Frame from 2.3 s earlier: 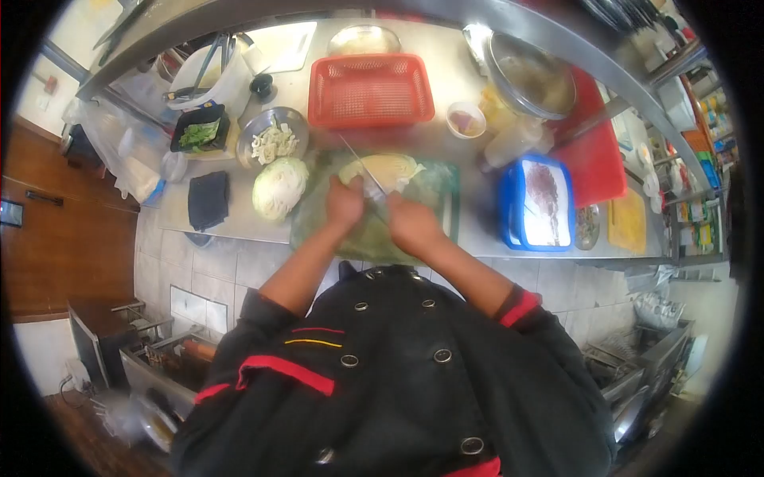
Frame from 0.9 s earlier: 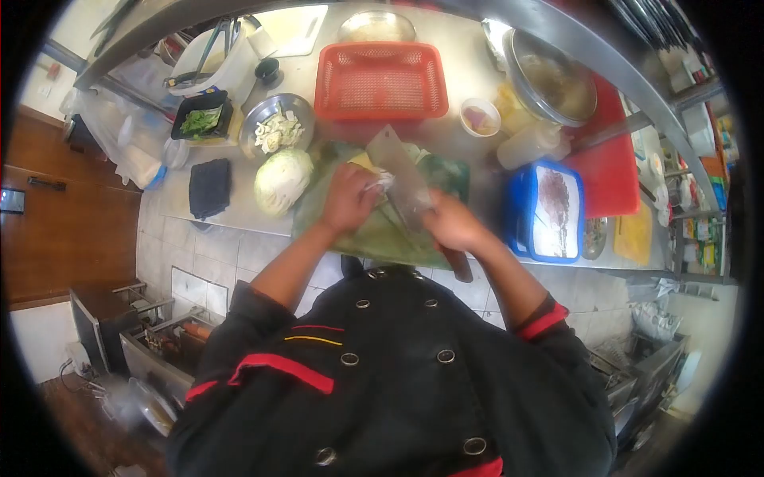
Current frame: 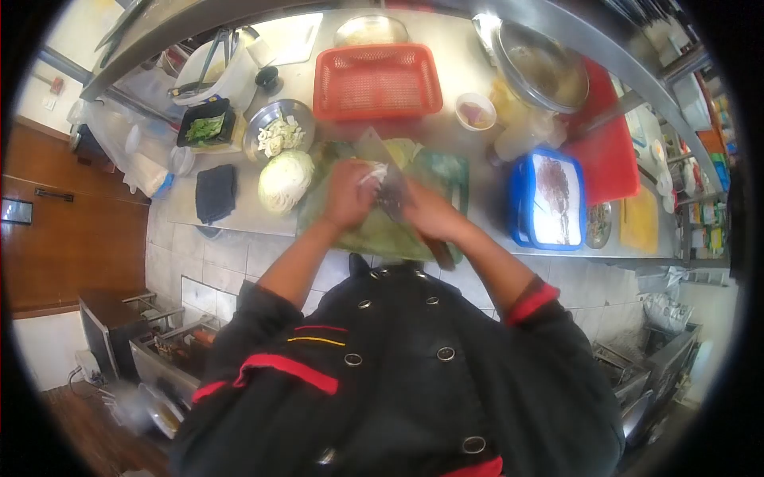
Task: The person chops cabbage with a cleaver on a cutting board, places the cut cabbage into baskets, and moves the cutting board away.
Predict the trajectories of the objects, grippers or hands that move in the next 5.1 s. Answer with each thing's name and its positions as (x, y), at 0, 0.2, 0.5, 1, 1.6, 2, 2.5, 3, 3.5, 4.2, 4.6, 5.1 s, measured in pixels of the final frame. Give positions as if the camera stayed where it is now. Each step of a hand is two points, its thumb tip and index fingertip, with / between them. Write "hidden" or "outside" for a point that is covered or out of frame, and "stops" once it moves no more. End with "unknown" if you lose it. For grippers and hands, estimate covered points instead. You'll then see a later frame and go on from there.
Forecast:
steel cleaver: (387, 176) (400, 200) (397, 210) (438, 213) (428, 191) (425, 233) (425, 233) (425, 233) (425, 233) (425, 233) (456, 194) (459, 196)
cabbage half: (394, 157) (392, 156) (378, 171) (378, 171) (378, 171) (378, 171) (378, 171) (378, 171) (378, 171) (378, 171) (381, 175) (385, 185)
white cabbage core wedge: (375, 176) (373, 174) (362, 162) (333, 144) (221, 213) (146, 237) (128, 162) (136, 80) hidden hidden hidden hidden
left hand: (375, 183)/(375, 173) (368, 171)/(366, 160) (361, 148)/(361, 146) (312, 138)/(326, 135) (201, 212)/(213, 202) (138, 243)/(142, 237) (121, 165)/(125, 163) (133, 79)/(139, 77) (112, 94)/(112, 93) (216, 163)/(208, 138) (358, 204)/(370, 162) (382, 197)/(381, 170)
right hand: (408, 208)/(400, 194) (422, 230)/(415, 216) (426, 244)/(426, 236) (440, 257)/(446, 239) (436, 221)/(446, 208) (330, 152)/(338, 147) (210, 195)/(216, 194) (204, 210)/(209, 215) (208, 205)/(213, 208) (417, 221)/(423, 217) (438, 235)/(447, 233) (467, 239)/(471, 228)

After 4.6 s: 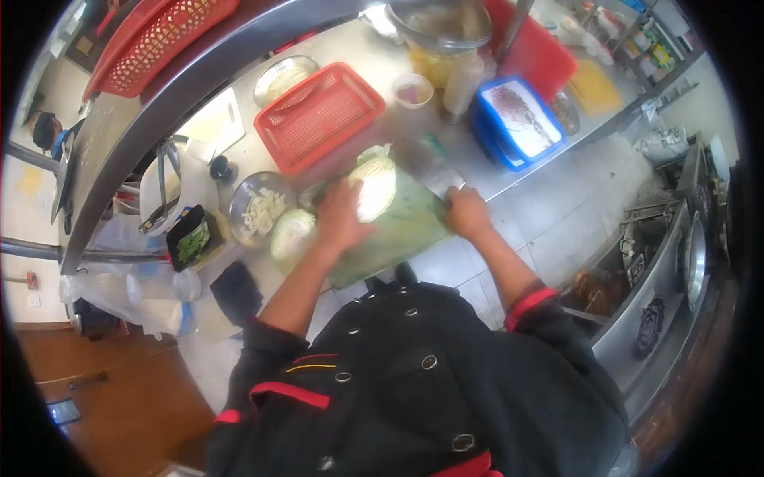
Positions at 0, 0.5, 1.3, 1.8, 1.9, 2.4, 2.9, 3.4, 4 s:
steel cleaver: (442, 165) (446, 164) (430, 144) (412, 179) (411, 183) (391, 188) (400, 193) (400, 189) (386, 196)
cabbage half: (372, 188) (384, 192) (373, 217) (393, 216) (394, 216) (390, 220) stops
left hand: (369, 223)/(358, 183) (390, 202)/(373, 182) (352, 225)/(348, 235) (404, 227)/(374, 212) (404, 225)/(374, 211) (403, 227)/(374, 214) stops
right hand: (450, 206)/(455, 200) (475, 193)/(472, 183) (481, 175)/(468, 160) (459, 191)/(453, 182) (459, 193)/(456, 185) (438, 200)/(435, 195) (448, 200)/(445, 196) (452, 196)/(446, 190) (433, 204)/(431, 197)

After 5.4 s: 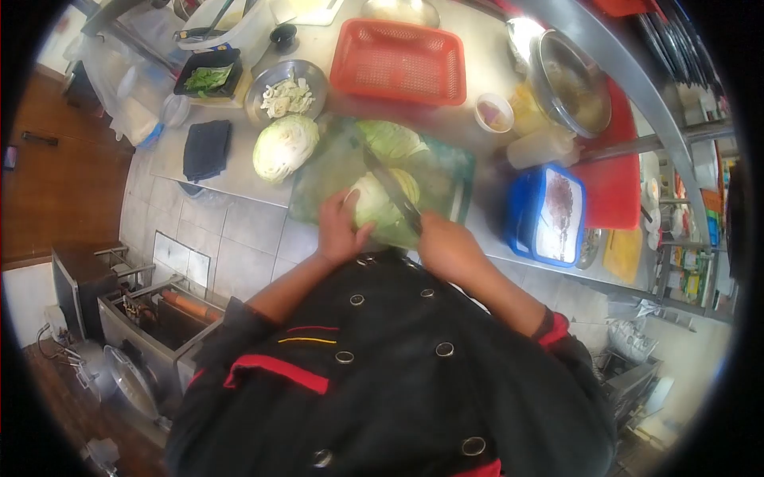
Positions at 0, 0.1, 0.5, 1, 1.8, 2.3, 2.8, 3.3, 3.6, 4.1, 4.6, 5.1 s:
steel cleaver: (389, 185) (379, 177) (389, 176) (376, 174) (405, 180) (389, 195) (370, 179) (377, 199) (367, 189) (373, 202) (362, 192) (373, 200)
right hand: (431, 237)/(431, 229) (407, 223)/(410, 219) (429, 228)/(435, 222) (404, 219)/(407, 213) (442, 227)/(445, 222) (435, 243)/(436, 236) (405, 224)/(405, 217) (428, 249)/(429, 244) (408, 233)/(407, 228) (425, 251)/(424, 243) (402, 237)/(401, 230) (423, 246)/(426, 242)

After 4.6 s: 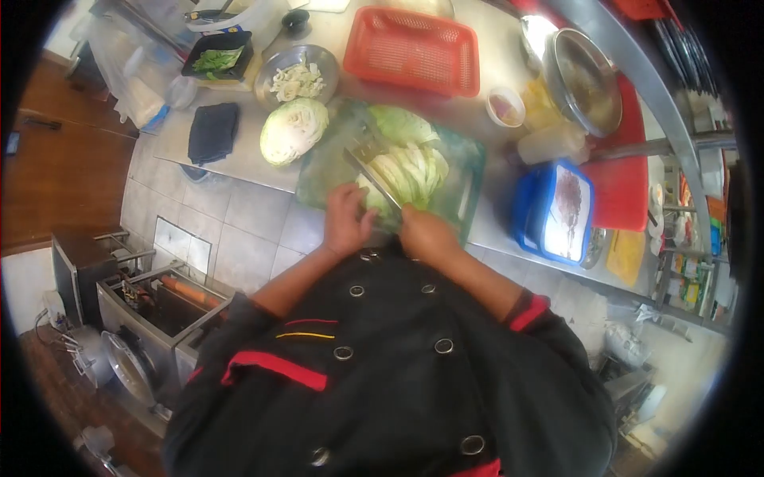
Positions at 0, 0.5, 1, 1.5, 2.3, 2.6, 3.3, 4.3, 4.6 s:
steel cleaver: (372, 179) (385, 187) (380, 190) (385, 169) (387, 169) (392, 193) (387, 196) (397, 210) (391, 206)
cabbage half: (401, 181) (404, 178) (403, 181) (411, 173) (422, 167) stops
loose green cabbage leaf: (402, 125) (402, 125) (402, 125) (402, 125) (402, 125) (402, 125) (402, 125) (397, 123) (344, 167)
left hand: (371, 211)/(362, 188) (369, 212)/(360, 190) (369, 211)/(361, 191) (383, 210)/(377, 180) (367, 207)/(376, 192) (368, 206)/(375, 192) (367, 204)/(373, 196) (382, 115)/(378, 116) (336, 184)/(331, 191)
right hand: (411, 226)/(410, 219) (435, 236)/(437, 232) (427, 237)/(425, 231) (420, 215)/(422, 208) (426, 216)/(427, 211) (435, 238)/(435, 232) (428, 237)/(428, 231) (430, 247)/(432, 239) (424, 244)/(428, 238)

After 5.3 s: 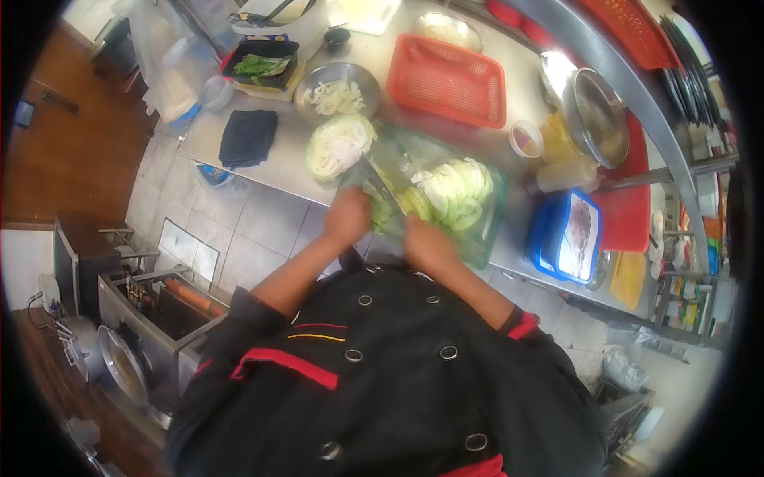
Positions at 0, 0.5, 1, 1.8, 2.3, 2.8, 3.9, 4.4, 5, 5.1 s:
steel cleaver: (384, 191) (388, 208) (410, 190) (512, 225) (526, 218) (524, 220) (524, 224) (525, 239) (493, 219) (486, 211)
cabbage half: (454, 191) (454, 191) (454, 191) (474, 196) (462, 190) (446, 88) (466, 92) (452, 84) stops
loose green cabbage leaf: (392, 209) (396, 205) (388, 203) (416, 208) (416, 208) (416, 208) (416, 208) hidden hidden hidden
bunch of shredded cabbage: hidden hidden hidden hidden hidden (485, 193) (485, 193) (482, 200) (433, 195) (434, 195)
left hand: (366, 207)/(366, 200) (366, 221)/(370, 211) (372, 211)/(374, 207) (469, 219)/(489, 170) (445, 200)/(456, 162) (453, 90)/(456, 62) (471, 102)/(480, 83) (493, 228)/(506, 200) (419, 224)/(433, 176) (424, 222)/(429, 173)
right hand: (412, 233)/(414, 228) (427, 253)/(429, 248) (434, 249)/(436, 242) (505, 258)/(509, 241) (511, 265)/(522, 251) (508, 261)/(520, 249) (508, 264)/(520, 254) (515, 277)/(520, 267) (500, 256)/(496, 245) (494, 247)/(488, 239)

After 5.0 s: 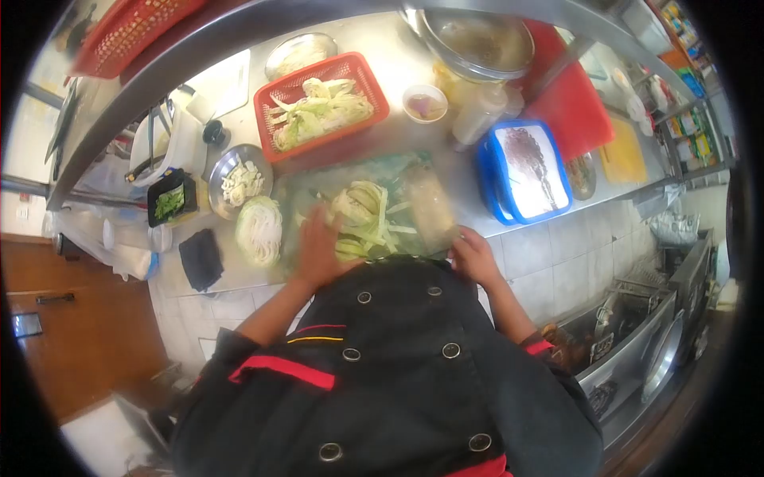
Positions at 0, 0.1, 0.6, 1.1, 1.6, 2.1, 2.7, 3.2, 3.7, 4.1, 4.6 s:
steel cleaver: (430, 207) (418, 205) (396, 197) (383, 203) (360, 158) (370, 80) (436, 185) (430, 201) (364, 207) (324, 137) (451, 145)
bunch of shredded cabbage: (363, 219) (363, 219) (350, 222) (351, 207) (331, 128) (317, 96) stops
left hand: (359, 258)/(341, 212) (363, 253)/(336, 212) (357, 277)/(329, 239) (372, 240)/(362, 203) (346, 148)/(333, 124) (311, 103)/(298, 86) (364, 251)/(345, 214) (346, 211)/(328, 180) (352, 198)/(333, 180) (305, 110)/(306, 99) (391, 143)/(389, 133)
right hand: (455, 239)/(449, 229) (444, 235)/(437, 228) (423, 231)/(419, 223) (404, 234)/(401, 230) (379, 162)/(372, 165) (399, 121)/(400, 111) (460, 213)/(456, 204) (451, 226)/(445, 222) (384, 232)/(380, 232) (341, 164)/(339, 169) (470, 184)/(463, 179)

